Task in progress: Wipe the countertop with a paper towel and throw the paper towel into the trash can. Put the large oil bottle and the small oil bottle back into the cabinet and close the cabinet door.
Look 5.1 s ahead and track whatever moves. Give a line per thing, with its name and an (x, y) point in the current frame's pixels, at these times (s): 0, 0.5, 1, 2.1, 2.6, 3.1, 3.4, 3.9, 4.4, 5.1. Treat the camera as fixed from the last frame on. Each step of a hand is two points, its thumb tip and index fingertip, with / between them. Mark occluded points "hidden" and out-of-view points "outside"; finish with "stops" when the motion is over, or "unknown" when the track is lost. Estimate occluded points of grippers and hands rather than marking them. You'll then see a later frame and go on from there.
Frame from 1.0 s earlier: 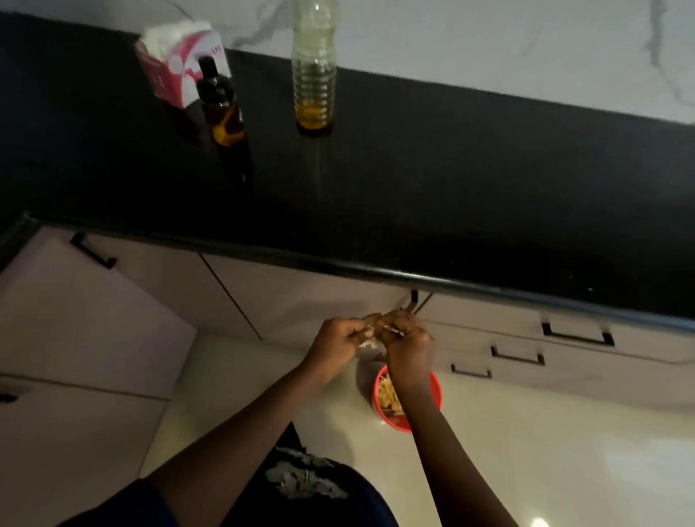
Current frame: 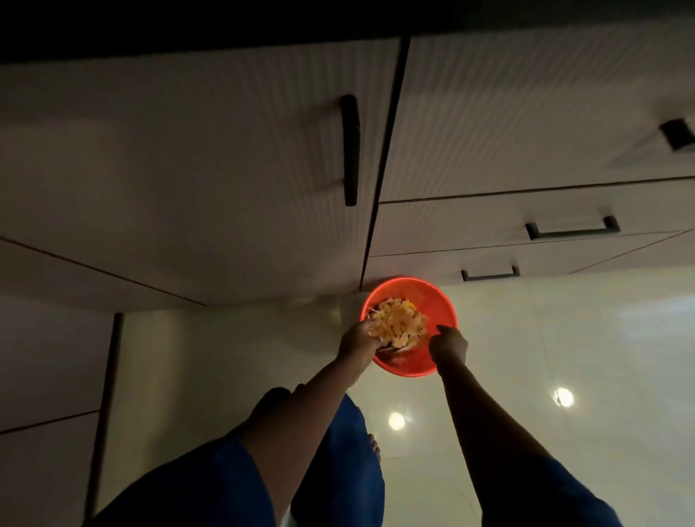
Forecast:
left hand: (382, 339)/(381, 320) (357, 327)/(352, 305) (28, 206)/outside outside outside unknown
right hand: (439, 341)/(437, 328) (391, 330)/(387, 326) outside/(56, 194) unknown

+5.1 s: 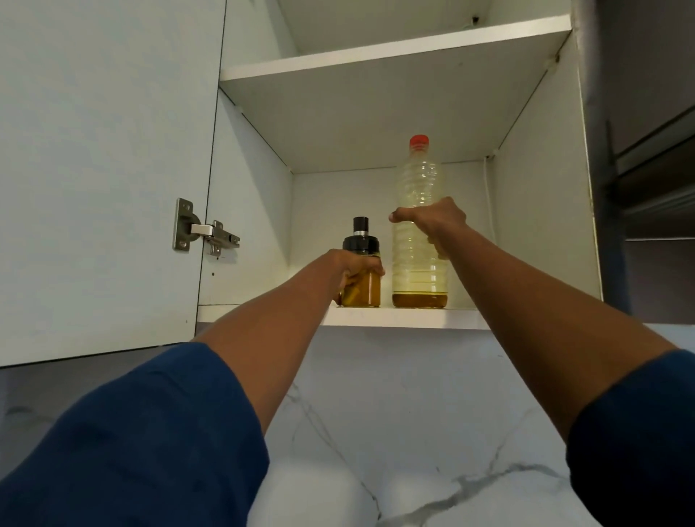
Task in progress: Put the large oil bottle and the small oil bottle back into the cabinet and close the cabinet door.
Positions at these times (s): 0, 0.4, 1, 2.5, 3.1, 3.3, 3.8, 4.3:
small oil bottle with black cap: (362, 266) (360, 266) (336, 265) hidden hidden hidden hidden hidden
large clear oil bottle with red cap: (419, 225) (420, 225) (410, 212) hidden hidden hidden hidden hidden
brown cabinet door with white inside and WS 14 label: (104, 174) (104, 174) outside (299, 12) (389, 91) (385, 110) (374, 134) (376, 157)
left hand: (389, 274)/(366, 270) (386, 260)/(357, 258) (85, 342)/outside unknown
right hand: (389, 212)/(431, 204) (390, 216)/(447, 199) (200, 230)/(258, 179) unknown

